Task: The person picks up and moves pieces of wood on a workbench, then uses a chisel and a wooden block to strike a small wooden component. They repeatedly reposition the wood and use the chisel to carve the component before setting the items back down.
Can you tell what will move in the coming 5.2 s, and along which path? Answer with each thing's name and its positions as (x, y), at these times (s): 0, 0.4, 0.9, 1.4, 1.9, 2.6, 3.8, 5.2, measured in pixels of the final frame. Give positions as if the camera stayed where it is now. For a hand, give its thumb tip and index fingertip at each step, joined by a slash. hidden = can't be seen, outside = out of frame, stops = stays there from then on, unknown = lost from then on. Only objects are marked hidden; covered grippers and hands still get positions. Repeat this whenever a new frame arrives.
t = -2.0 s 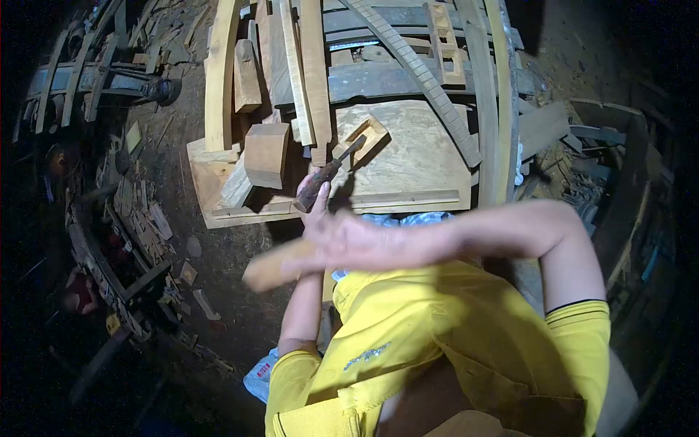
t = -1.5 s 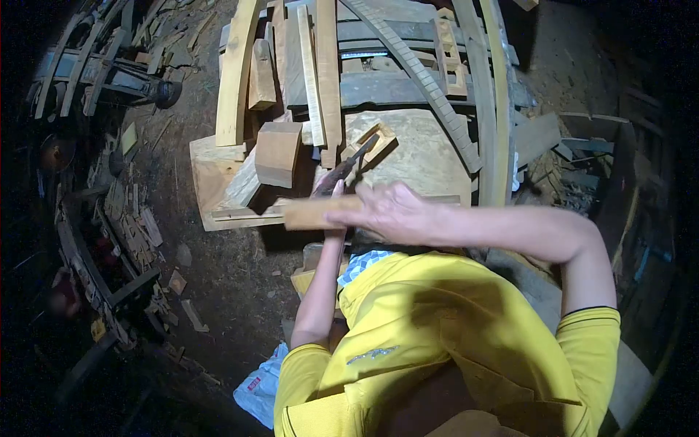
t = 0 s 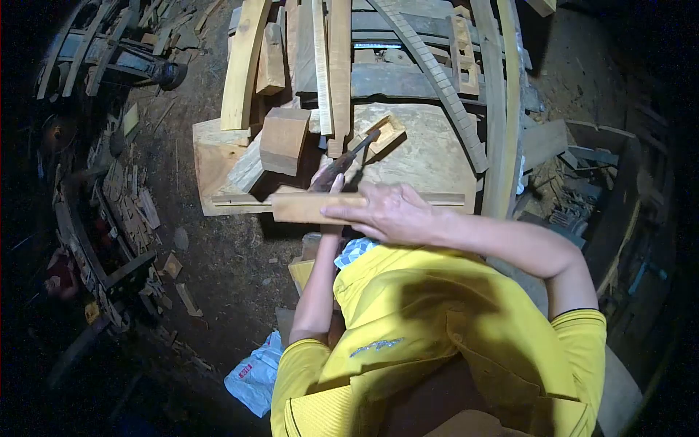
chisel with dark wooden handle: (344, 163) (346, 162) (349, 158) (352, 158) (371, 113) (435, 100) (426, 110) (423, 110)
long wooden striking block: (325, 209) (304, 232) (331, 196) (334, 205) (487, 147) (498, 170) (511, 120) (497, 118)
left hand: (341, 181)/(341, 172) (344, 173)/(333, 165) (342, 181)/(331, 170) (350, 173)/(336, 161) (387, 122)/(377, 106) (443, 110)/(436, 95) (449, 110)/(443, 94) (447, 109)/(443, 94)
right hand: (356, 227)/(326, 208) (342, 243)/(309, 230) (359, 202)/(326, 201) (368, 225)/(340, 207) (485, 180)/(497, 150) (492, 198)/(506, 173) (502, 144)/(518, 125) (491, 139)/(507, 118)

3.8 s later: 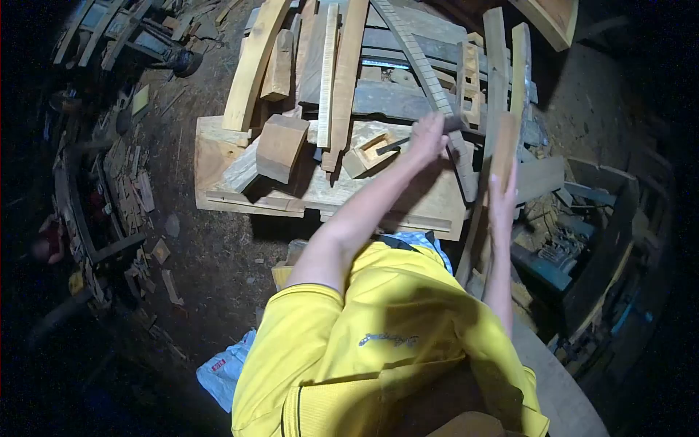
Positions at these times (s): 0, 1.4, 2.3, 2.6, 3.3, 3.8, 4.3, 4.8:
chisel with dark wooden handle: (422, 134) (419, 134) (414, 129) (410, 127) (332, 163) (334, 170) (335, 168) (344, 161)
long wooden striking block: (505, 154) (490, 150) (487, 132) (483, 133) (301, 197) (279, 221) (303, 227) (354, 201)
left hand: (445, 137)/(441, 120) (443, 136)/(441, 120) (440, 130)/(437, 113) (432, 127)/(428, 110) (344, 169)/(332, 155) (338, 173)/(331, 157) (350, 176)/(333, 156) (344, 173)/(337, 162)
right hand: (492, 176)/(511, 159) (482, 170)/(501, 151) (478, 148)/(494, 134) (478, 150)/(494, 134) (325, 221)/(291, 207) (336, 223)/(294, 211) (344, 250)/(311, 225) (377, 242)/(365, 202)

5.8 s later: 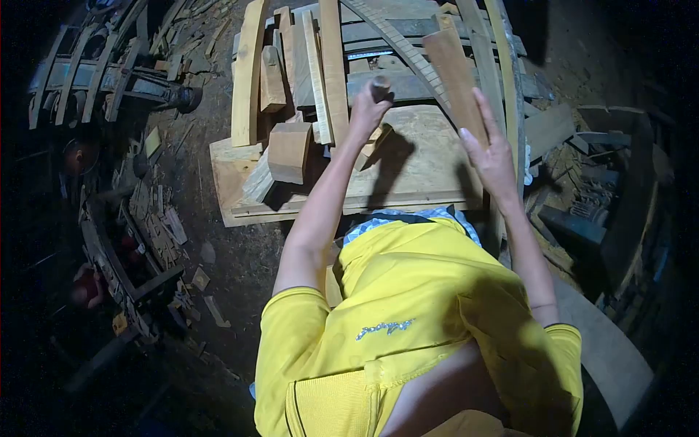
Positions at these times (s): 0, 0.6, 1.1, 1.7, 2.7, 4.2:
chisel with dark wooden handle: (378, 94) (404, 84) (407, 83) (403, 83) (398, 65) (384, 77)
long wooden striking block: (458, 90) (483, 85) (463, 51) (432, 73) (497, 130) (480, 73)
small hollowed wooden component: (374, 141) (378, 144) (375, 146) (374, 150) (384, 124) (384, 124)
left hand: (390, 100)/(382, 85) (414, 92)/(408, 77) (416, 94)/(407, 84) (409, 92)/(401, 84) (410, 67)/(394, 57) (405, 77)/(387, 68)
right hand: (460, 134)/(474, 90) (481, 118)/(499, 84) (459, 83)/(471, 61) (442, 84)/(449, 59) (497, 148)/(504, 131) (478, 86)/(486, 73)

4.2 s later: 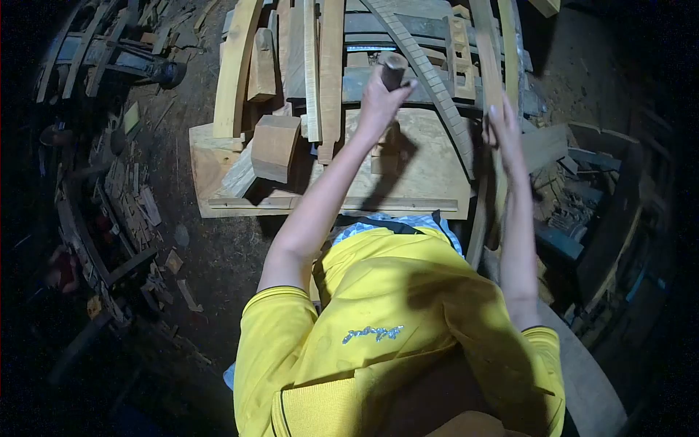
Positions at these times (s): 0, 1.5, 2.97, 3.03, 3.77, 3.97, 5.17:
chisel with dark wooden handle: (391, 81) (395, 160) (391, 145) (361, 125) (334, 128) (315, 143) (330, 150)
long wooden striking block: (493, 93) (433, 207) (469, 193) (471, 191) (411, 126) (287, 141) (277, 169)
left hand: (415, 85)/(395, 72) (414, 194)/(419, 184) (400, 149)/(395, 136) (380, 126)/(372, 118) (338, 120)/(331, 120) (332, 149)/(327, 143) (345, 138)/(336, 133)
right hand: (490, 107)/(497, 92) (459, 223)/(457, 199) (466, 220)/(484, 194) (467, 216)/(486, 193) (438, 159)/(438, 115) (346, 150)/(291, 121) (310, 158)/(274, 143)

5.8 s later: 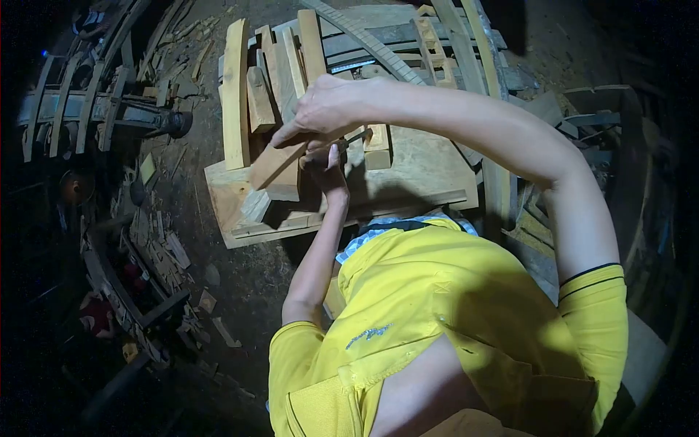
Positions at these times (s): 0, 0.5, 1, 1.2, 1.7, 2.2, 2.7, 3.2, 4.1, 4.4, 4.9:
chisel with dark wooden handle: (336, 147) (332, 140) (337, 141) (338, 141) (404, 139) (415, 124) (375, 108) (359, 166) (376, 173) stops
long wooden striking block: (280, 161) (278, 138) (277, 168) (300, 143) (448, 103) (465, 135) (496, 122) (450, 156) (379, 226) (378, 211) (409, 197)
left hand: (330, 147)/(320, 143) (343, 136)/(334, 133) (332, 139)/(329, 136) (337, 140)/(325, 135) (408, 148)/(410, 130) (432, 128)/(430, 116) (392, 113)/(382, 103) (366, 176)/(359, 157) (379, 194)/(387, 181) (384, 200)/(385, 184) (380, 196)/(386, 179)
right hand: (317, 150)/(276, 147) (314, 133)/(271, 122) (310, 150)/(280, 149) (334, 137)/(302, 127) (468, 139)/(468, 101) (469, 165)/(482, 136) (490, 153)/(505, 133) (458, 186)/(469, 155) (418, 218)/(393, 203) (418, 210)/(393, 191) (433, 219)/(430, 184)

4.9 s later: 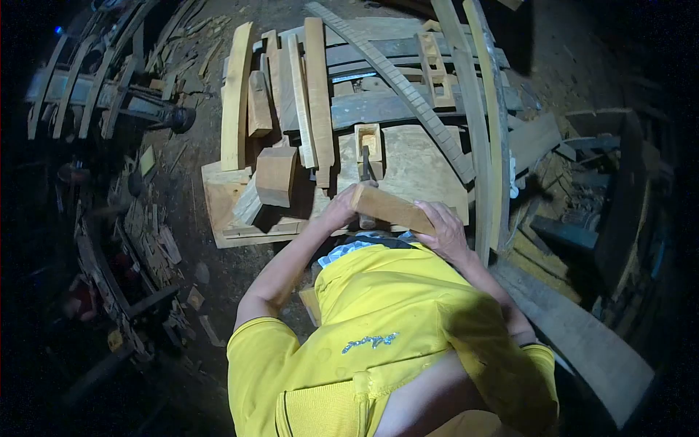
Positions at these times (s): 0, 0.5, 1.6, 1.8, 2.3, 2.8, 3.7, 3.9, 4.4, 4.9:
chisel with dark wooden handle: (367, 181) (364, 186) (371, 179) (370, 180) (370, 170) (383, 168) (383, 165) (381, 167) (382, 169) (380, 175)
long wooden striking block: (394, 211) (365, 250) (372, 224) (368, 233) (374, 208) (407, 211) (394, 199) (397, 201) (394, 209) (397, 223)
left hand: (369, 208)/(376, 192) (365, 205)/(372, 194) (378, 206)/(380, 184) (376, 204)/(378, 184) (379, 196)/(381, 177) (397, 197)/(394, 171) (397, 187)/(393, 162) (393, 189)/(390, 168) (396, 194)/(394, 177) (388, 206)/(392, 186)
right hand: (417, 234)/(416, 200) (408, 248)/(381, 229) (408, 223)/(391, 204) (407, 231)/(389, 211) (412, 220)/(397, 191) (441, 225)/(430, 192) (429, 204)/(414, 178) (426, 206)/(411, 184) (425, 204)/(409, 194) (430, 224)/(413, 201)

